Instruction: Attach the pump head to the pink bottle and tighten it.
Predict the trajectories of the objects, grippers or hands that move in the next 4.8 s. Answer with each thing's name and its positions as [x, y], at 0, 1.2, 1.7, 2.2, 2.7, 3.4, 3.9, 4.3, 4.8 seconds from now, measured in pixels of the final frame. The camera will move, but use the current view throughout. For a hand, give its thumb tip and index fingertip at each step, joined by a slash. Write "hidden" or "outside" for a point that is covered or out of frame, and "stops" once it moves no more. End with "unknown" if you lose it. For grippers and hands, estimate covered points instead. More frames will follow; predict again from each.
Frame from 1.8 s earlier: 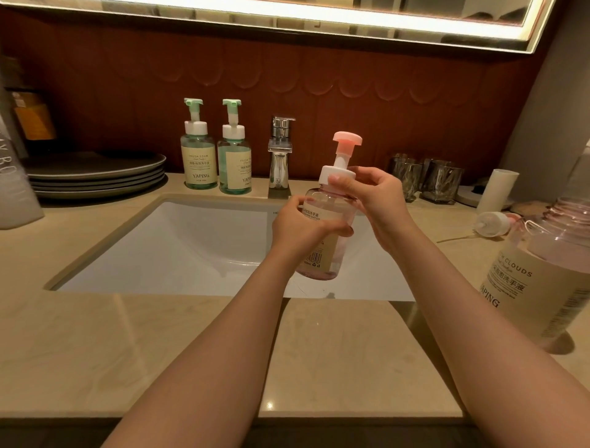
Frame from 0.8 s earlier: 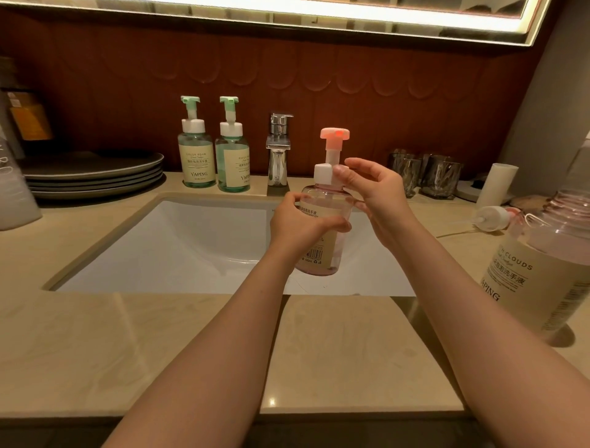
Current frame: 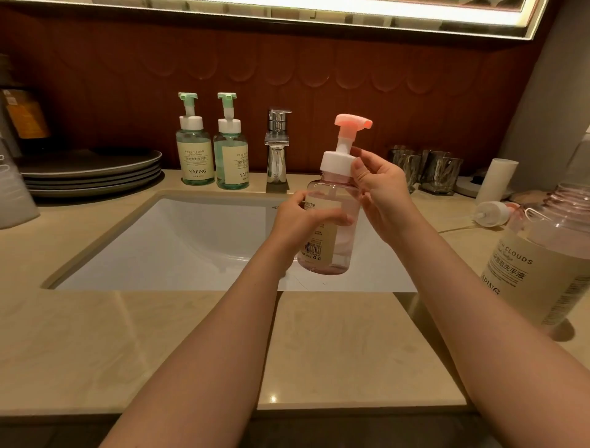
pink foaming pump head with white collar: [344, 146] [337, 155] [345, 156] [340, 156] [340, 156] [333, 161] [343, 161] [331, 159] [330, 158]
left hand: [348, 214]/[331, 196] [346, 211]/[314, 191] [351, 217]/[320, 194] [348, 215]/[318, 193] [349, 212]/[317, 192] [344, 215]/[308, 192] [349, 219]/[318, 194] [345, 219]/[311, 193] [344, 224]/[308, 190]
right hand: [350, 163]/[346, 151] [327, 167]/[341, 159] [333, 164]/[343, 160] [328, 165]/[342, 159] [328, 167]/[338, 160] [339, 161]/[340, 165] [328, 163]/[347, 158] [322, 171]/[342, 156] [323, 173]/[333, 149]

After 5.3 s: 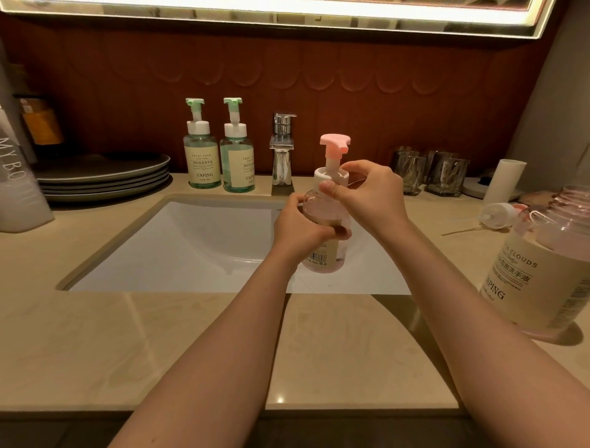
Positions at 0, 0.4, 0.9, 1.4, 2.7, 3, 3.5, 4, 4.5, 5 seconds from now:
small pink soap bottle: [325, 230] [325, 232] [323, 232] [326, 234] [327, 232] [328, 233] [333, 240] [316, 232] [327, 234] [326, 235]
right hand: [319, 175]/[340, 159] [321, 181]/[327, 158] [316, 182]/[335, 159] [315, 184]/[338, 160] [326, 181]/[336, 155] [327, 181]/[339, 157] [316, 182]/[344, 165] [314, 180]/[334, 167] [310, 177]/[318, 171] [322, 176]/[333, 157]

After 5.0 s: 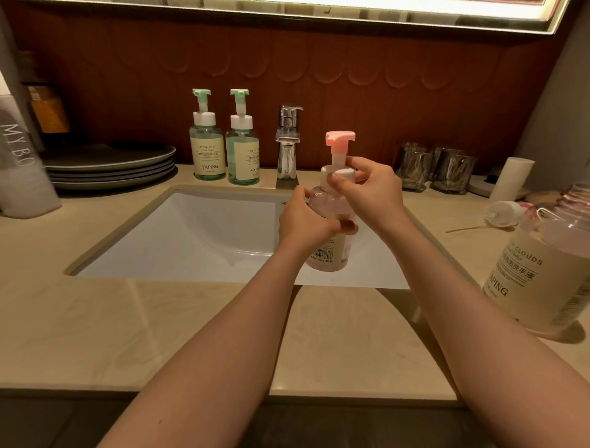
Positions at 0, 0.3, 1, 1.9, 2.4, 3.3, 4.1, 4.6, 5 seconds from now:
small pink soap bottle: [330, 228] [334, 226] [331, 230] [334, 238] [324, 230] [322, 230] [342, 240] [348, 232] [347, 255]
pink foaming pump head with white collar: [338, 159] [341, 156] [347, 158] [349, 163] [328, 158] [330, 158] [351, 165] [356, 144] [363, 145]
left hand: [355, 218]/[321, 194] [358, 217]/[324, 191] [354, 222]/[324, 192] [358, 228]/[326, 197] [346, 219]/[310, 191] [346, 218]/[307, 188] [360, 234]/[339, 196] [364, 224]/[349, 190] [375, 251]/[346, 193]
right hand: [328, 169]/[339, 150] [342, 170]/[341, 148] [320, 173]/[350, 164] [324, 176]/[356, 168] [316, 179]/[318, 158] [315, 174]/[336, 158] [341, 189]/[336, 168] [333, 155]/[337, 150] [362, 173]/[345, 149]

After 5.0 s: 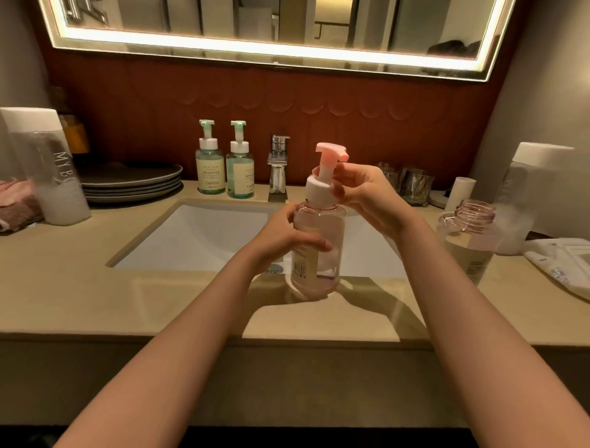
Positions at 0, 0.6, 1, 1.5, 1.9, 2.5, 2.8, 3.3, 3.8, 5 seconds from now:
left hand: [334, 245]/[318, 206] [334, 248]/[317, 209] [333, 251]/[316, 210] [334, 251]/[320, 211] [336, 249]/[318, 208] [340, 246]/[312, 206] [338, 247]/[303, 204] [338, 247]/[303, 207] [315, 207]/[306, 172] [313, 191]/[314, 177]
right hand: [325, 193]/[314, 176] [319, 192]/[317, 173] [322, 195]/[316, 173] [318, 193]/[323, 169] [302, 193]/[328, 181] [305, 191]/[333, 178] [303, 192]/[337, 180] [322, 191]/[336, 185] [328, 189]/[338, 187] [330, 198]/[347, 175]

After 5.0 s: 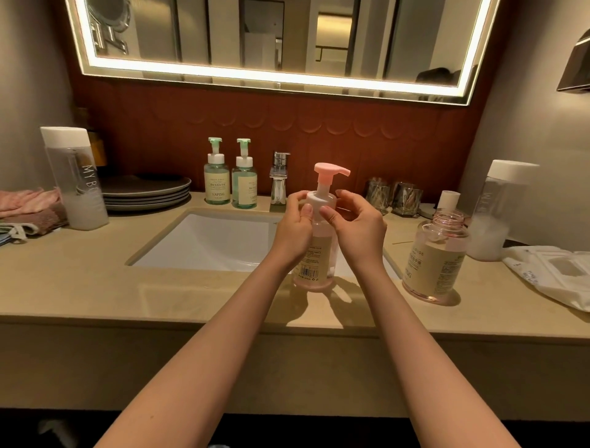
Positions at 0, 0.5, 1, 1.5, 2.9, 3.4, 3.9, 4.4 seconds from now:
left hand: [308, 200]/[310, 188] [314, 192]/[324, 192] [301, 192]/[308, 199] [312, 205]/[315, 195] [328, 217]/[315, 196] [328, 219]/[319, 197] [325, 216]/[316, 194] [326, 214]/[315, 197]
right hand: [322, 206]/[337, 187] [317, 202]/[332, 189] [322, 200]/[336, 191] [325, 195]/[332, 179] [318, 208]/[324, 190] [304, 205]/[328, 194] [315, 204]/[320, 191] [311, 206]/[319, 189]

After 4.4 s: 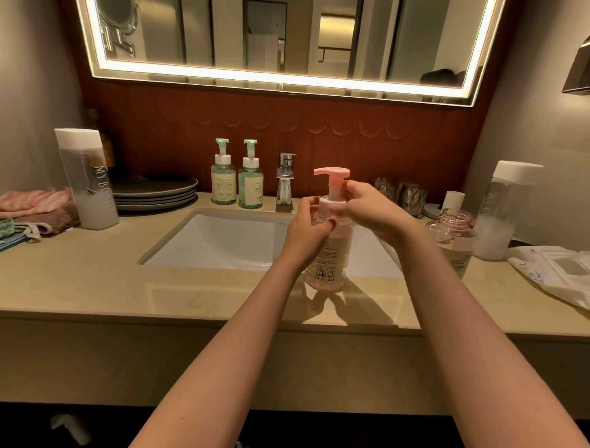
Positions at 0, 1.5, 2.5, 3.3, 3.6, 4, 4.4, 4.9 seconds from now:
small pink soap bottle: [328, 252] [330, 252] [325, 202] [320, 194] stops
pink foaming pump head with white collar: [335, 192] [335, 192] [326, 160] stops
left hand: [335, 214]/[323, 197] [349, 243]/[323, 222] [325, 181]/[304, 177] [310, 189]/[310, 189] [325, 178]/[325, 179] [376, 154]/[379, 155] [433, 176]/[438, 180] [433, 211]/[425, 217]
right hand: [320, 207]/[328, 190] [319, 208]/[336, 192] [314, 201]/[335, 194] [309, 198]/[333, 190] [341, 186]/[349, 182] [385, 159]/[384, 156] [441, 200]/[442, 201] [436, 223]/[434, 218]

